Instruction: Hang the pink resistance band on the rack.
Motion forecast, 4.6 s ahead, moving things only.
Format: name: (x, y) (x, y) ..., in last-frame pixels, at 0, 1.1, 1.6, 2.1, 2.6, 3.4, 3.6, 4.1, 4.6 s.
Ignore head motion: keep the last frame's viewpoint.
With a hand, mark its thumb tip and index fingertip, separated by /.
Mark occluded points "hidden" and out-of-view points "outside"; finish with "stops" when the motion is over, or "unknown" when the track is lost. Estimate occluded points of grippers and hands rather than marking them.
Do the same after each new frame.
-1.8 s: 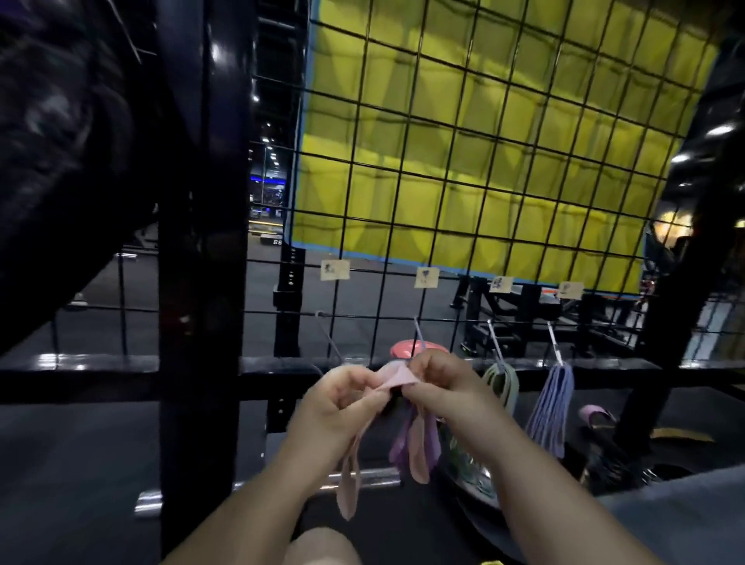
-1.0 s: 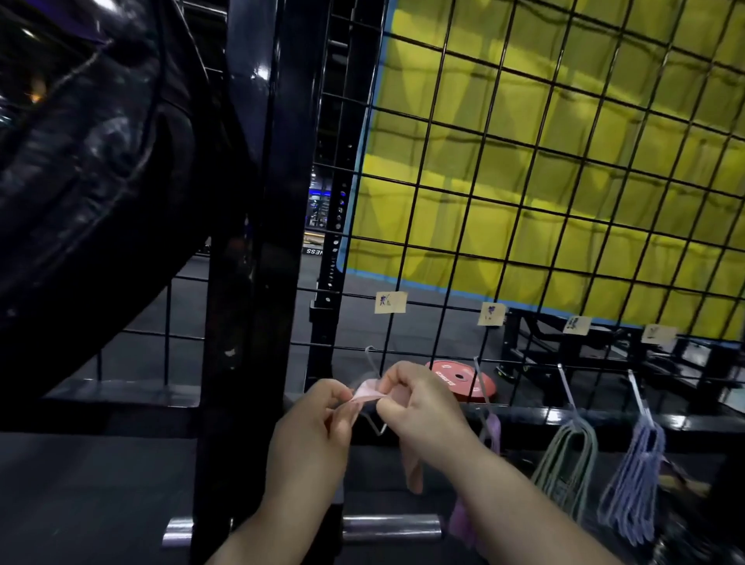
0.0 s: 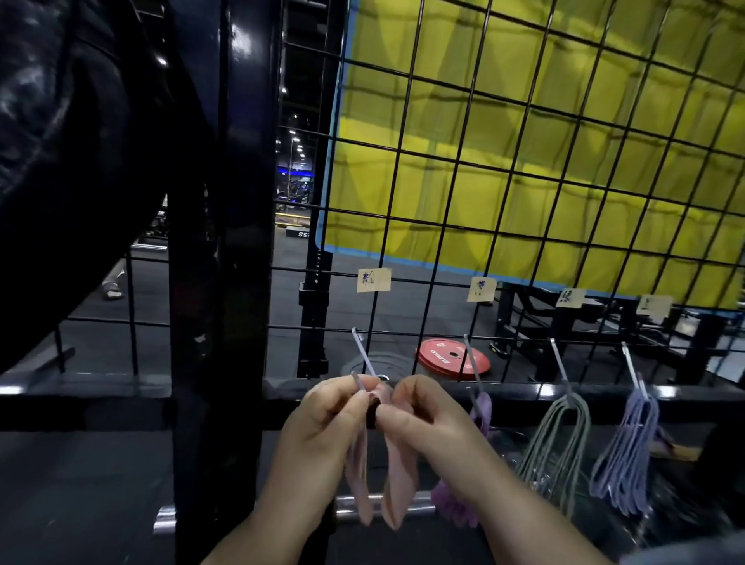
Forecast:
pink resistance band: (390, 454) (388, 420) (387, 450) (396, 467) (393, 463) (390, 457) (392, 458) (392, 455) (387, 476)
left hand: (369, 391)/(387, 387) (341, 380)/(362, 391) (355, 386)/(373, 407) (382, 411)/(370, 411) (394, 446)/(396, 460) (422, 510)/(424, 540) (428, 522)/(426, 557) (424, 521)/outside (457, 548)/outside
right hand: (381, 413)/(390, 415) (387, 394)/(386, 406) (387, 414)/(383, 425) (397, 428)/(381, 445) (407, 468)/(395, 473) (421, 509)/(413, 527) (424, 511)/(423, 537) (426, 511)/(422, 537) (472, 538)/outside

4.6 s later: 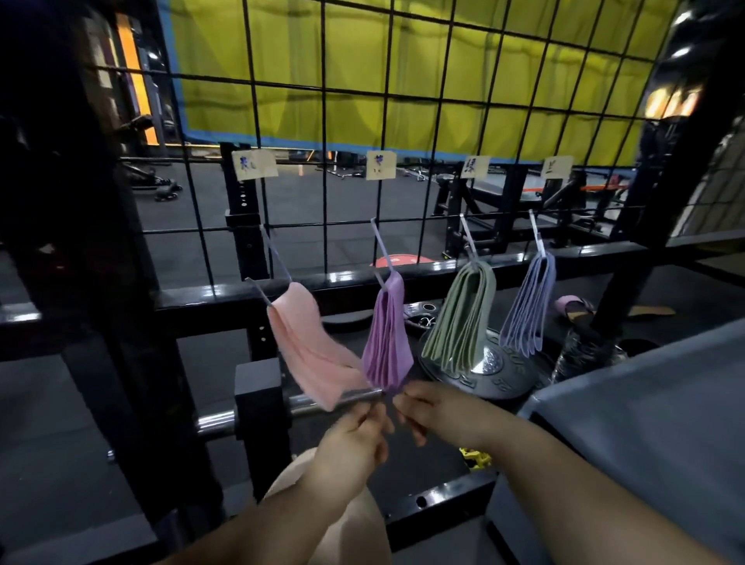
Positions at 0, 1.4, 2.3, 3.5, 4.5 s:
pink resistance band: hidden outside (719, 441) (367, 278) (267, 278)
left hand: (382, 407)/(394, 427) outside (721, 470)/(713, 420) (362, 289)/(363, 292) (254, 287)/(253, 288)
right hand: (392, 396)/(404, 420) outside (719, 447)/outside (375, 281)/(369, 275) (279, 280)/(276, 277)

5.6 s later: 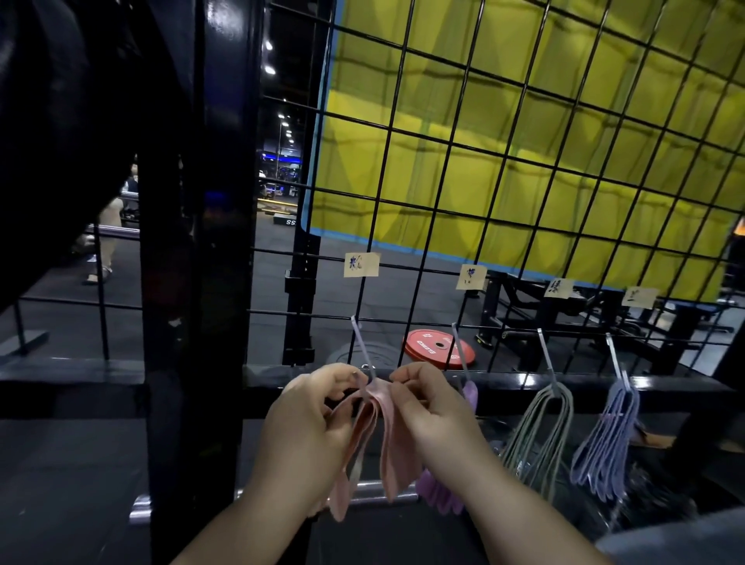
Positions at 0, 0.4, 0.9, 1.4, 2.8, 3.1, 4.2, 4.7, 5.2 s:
pink resistance band: (390, 431) (368, 447) (371, 457) (383, 459) (385, 457) (381, 446) (380, 444) (388, 445) (364, 447)
left hand: (356, 403)/(372, 384) (364, 391)/(378, 377) (355, 398)/(370, 374) (346, 364)/(373, 374) (376, 412)/(381, 404) (384, 432)/(385, 432) (403, 475)/(400, 467) (416, 492)/(432, 555) (451, 516)/(466, 564)
right hand: (390, 385)/(386, 387) (392, 389)/(382, 400) (383, 378)/(372, 396) (385, 375)/(363, 388) (387, 426)/(376, 447) (398, 449)/(387, 473) (415, 484)/(410, 509) (429, 492)/(435, 535) (474, 519)/outside

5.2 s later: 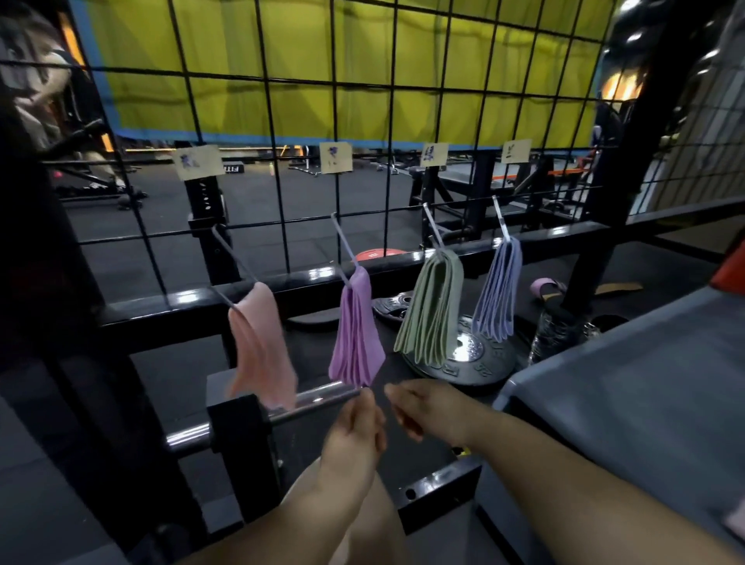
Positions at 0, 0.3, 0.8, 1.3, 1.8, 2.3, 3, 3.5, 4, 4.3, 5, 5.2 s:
pink resistance band: (737, 518) (737, 518) (737, 518) outside outside outside (669, 360) (524, 291) (291, 231) (179, 231) (218, 281) (224, 284)
left hand: (365, 388)/(382, 421) (475, 377)/(478, 409) (674, 486)/(668, 490) (741, 527)/(729, 516) outside/(741, 460) (708, 451)/(696, 405) (628, 382)/(616, 380) (504, 309)/(505, 319) (302, 248)/(297, 262) (187, 246)/(189, 259) (227, 299)/(230, 304) (233, 306)/(234, 314)
right hand: (383, 384)/(401, 420) (493, 383)/(500, 421) outside outside (740, 481)/(738, 440) (707, 439)/(728, 415) (654, 377)/(653, 377) (522, 304)/(513, 308) (324, 248)/(329, 258) (223, 243)/(230, 257) (240, 286)/(248, 285) (249, 289)/(252, 280)

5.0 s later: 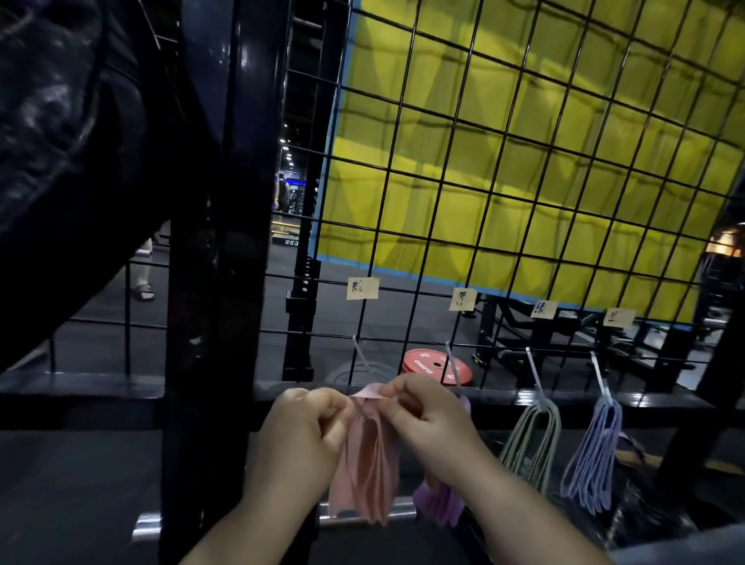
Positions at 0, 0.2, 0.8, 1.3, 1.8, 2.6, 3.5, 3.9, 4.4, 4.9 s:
pink resistance band: (368, 396) (370, 399) (391, 434) (391, 441) (384, 423) (370, 461) (376, 463) (373, 470) (354, 458) (354, 458)
left hand: (355, 405)/(356, 410) (357, 413)/(357, 421) (367, 417)/(385, 381) (365, 426)/(376, 378) (359, 393)/(380, 376) (362, 390)/(381, 390) (375, 415)/(361, 411) (376, 416)/(356, 382) (456, 448)/(462, 409) (462, 421)/(464, 412)
right hand: (374, 400)/(375, 397) (379, 403)/(379, 393) (392, 402)/(388, 403) (382, 397)/(382, 397) (393, 403)/(385, 396) (382, 394)/(367, 404) (377, 404)/(384, 412) (383, 429)/(383, 422) (491, 408)/(492, 418) (457, 412)/(458, 415)

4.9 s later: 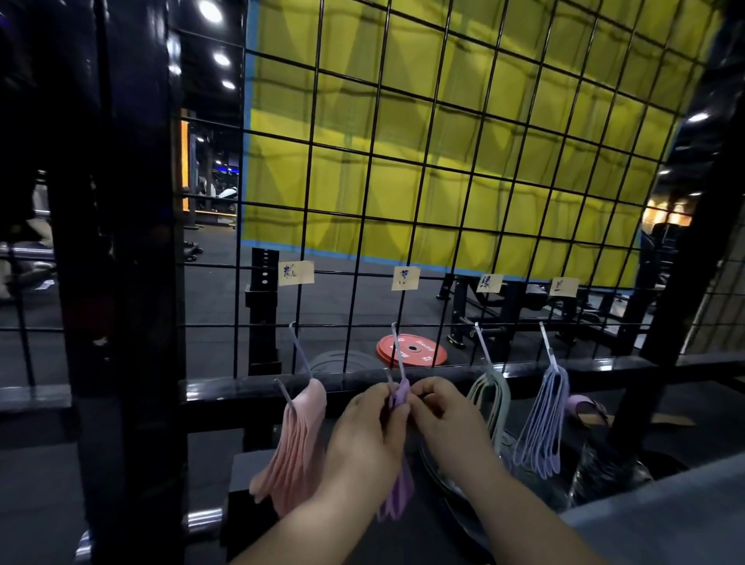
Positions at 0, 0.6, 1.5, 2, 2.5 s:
left hand: (407, 401)/(410, 392) (433, 445)/(423, 414) (476, 381)/(482, 365) (487, 395)/(479, 360) (550, 396)/(538, 362)
right hand: (404, 393)/(405, 395) (468, 389)/(468, 400) (494, 379)/(489, 382) (502, 382)/(501, 388) (575, 390)/(571, 395)

